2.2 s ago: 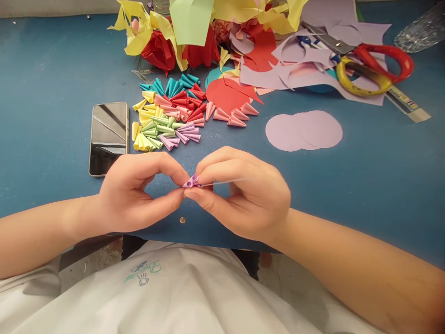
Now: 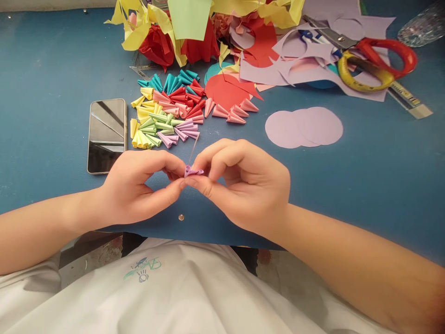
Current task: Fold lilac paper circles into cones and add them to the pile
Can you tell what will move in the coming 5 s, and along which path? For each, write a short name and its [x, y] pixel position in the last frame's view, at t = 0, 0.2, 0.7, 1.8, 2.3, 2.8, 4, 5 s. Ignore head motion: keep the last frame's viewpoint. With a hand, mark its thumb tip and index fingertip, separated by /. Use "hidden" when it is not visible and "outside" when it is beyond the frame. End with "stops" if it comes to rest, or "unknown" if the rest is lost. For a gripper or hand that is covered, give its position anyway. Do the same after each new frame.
small rolled lilac paper cone: [193, 172] [193, 176] [189, 175] [172, 152] [166, 148] [161, 144] stops
long thin metal needle: [194, 150] [200, 155] hidden [211, 152] [196, 157] [226, 128] stops
lilac paper circle: [307, 127] [307, 127] [307, 127] [307, 127] [307, 127] [307, 127] [193, 189] [196, 161]
left hand: [184, 184]/[187, 183] [185, 189]/[188, 185] [184, 185]/[188, 183] [169, 157]/[174, 158] [161, 147]/[167, 141] [178, 180]/[183, 173] [169, 172]/[186, 168] [173, 188]/[195, 173]
right hand: [187, 183]/[212, 191] [185, 191]/[207, 192] [194, 182]/[195, 187] [203, 147]/[207, 159] [200, 161]/[202, 163] [310, 117]/[324, 118] [204, 188]/[201, 179] [198, 187]/[204, 178]

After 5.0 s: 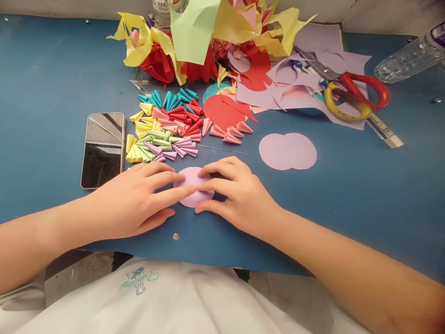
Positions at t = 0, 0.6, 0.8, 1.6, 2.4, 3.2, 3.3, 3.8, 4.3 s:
left hand: [170, 205]/[192, 190] [166, 210]/[195, 200] [163, 211]/[194, 203] [175, 214]/[190, 205] [175, 214]/[187, 197] [176, 219]/[193, 199] [177, 221]/[192, 199] [176, 227]/[189, 198] [180, 225]/[186, 198]
right hand: [194, 204]/[200, 195] [211, 191]/[201, 192] [212, 193]/[205, 196] [213, 201]/[206, 209] [211, 198]/[204, 200] stops

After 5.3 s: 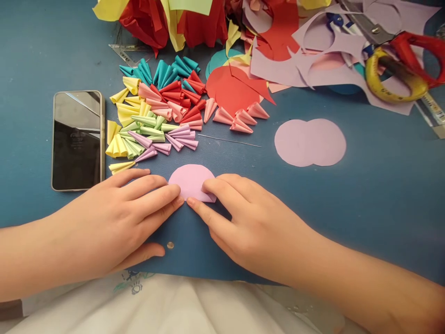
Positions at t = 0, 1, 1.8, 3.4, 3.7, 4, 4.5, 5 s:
lilac paper circle: [192, 183] [197, 179] [190, 203] [184, 197] [184, 195] [184, 195] [184, 195] [189, 193]
left hand: [170, 237]/[181, 200] [171, 237]/[182, 192] [169, 225]/[173, 205] [163, 225]/[170, 217] [165, 225]/[176, 207] unknown
right hand: [210, 208]/[195, 202] [207, 198]/[209, 188] [204, 217]/[200, 216] [197, 210]/[187, 195] [197, 210]/[186, 194] [196, 210]/[185, 194] [197, 210]/[185, 193] [203, 211]/[195, 201]

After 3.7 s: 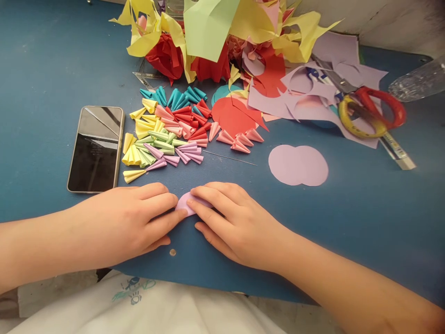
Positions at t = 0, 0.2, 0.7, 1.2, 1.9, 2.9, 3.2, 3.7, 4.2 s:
lilac paper circle: [188, 203] [188, 203] [188, 203] [193, 202] [195, 202] [197, 201] [198, 228] [198, 231] [204, 198]
right hand: [199, 219]/[190, 202] [199, 219]/[189, 202] [200, 218]/[190, 201] [205, 219]/[199, 209] [208, 220]/[203, 214] [214, 206]/[210, 209] [207, 228]/[215, 229] [210, 227]/[217, 237] [228, 213]/[220, 226]

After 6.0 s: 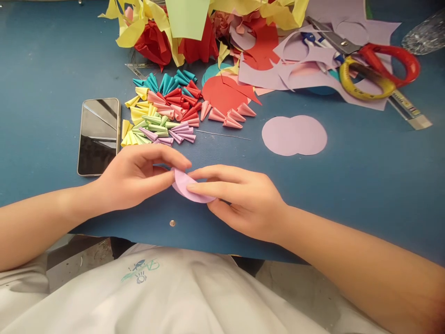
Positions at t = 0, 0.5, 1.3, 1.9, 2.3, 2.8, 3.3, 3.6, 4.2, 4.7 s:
lilac paper circle: [191, 187] [188, 189] [186, 190] [192, 190] [191, 199] [190, 203] [184, 206] [186, 206] [187, 205] [184, 210]
left hand: [180, 172]/[186, 166] [189, 182]/[185, 170] [192, 188]/[196, 163] [192, 185]/[198, 171] [192, 191]/[205, 176] [192, 195]/[206, 182] [190, 193]/[200, 184] [187, 194]/[199, 186] [195, 196]/[200, 188] [200, 195]/[198, 187]
right hand: [213, 190]/[189, 194] [191, 200]/[196, 173] [188, 192]/[191, 180] [188, 196]/[207, 185] [186, 200]/[212, 191] [187, 194]/[214, 197] [191, 192]/[209, 201] [196, 189]/[209, 204] [191, 193]/[210, 203] [187, 198]/[206, 199]

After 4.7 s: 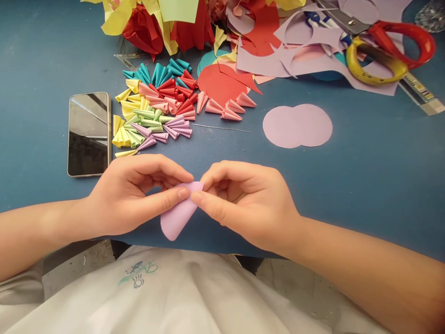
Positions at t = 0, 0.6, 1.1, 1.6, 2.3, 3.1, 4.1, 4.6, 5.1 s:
lilac paper circle: [179, 212] [183, 203] [178, 196] [178, 196] [178, 197] [176, 198] [180, 178] [174, 162] [173, 160]
left hand: [196, 194]/[194, 185] [188, 187]/[194, 184] [181, 181]/[187, 180] [178, 178]/[182, 176] [177, 179]/[178, 180] [176, 179]/[178, 180] [179, 180]/[169, 187] [184, 179]/[169, 167] [182, 180]/[173, 152]
right hand: [182, 198]/[203, 199] [196, 179]/[206, 196] [195, 172]/[189, 176] [194, 171]/[192, 180] [189, 185]/[192, 190] [177, 218]/[181, 190] [189, 325]/[191, 313] unknown

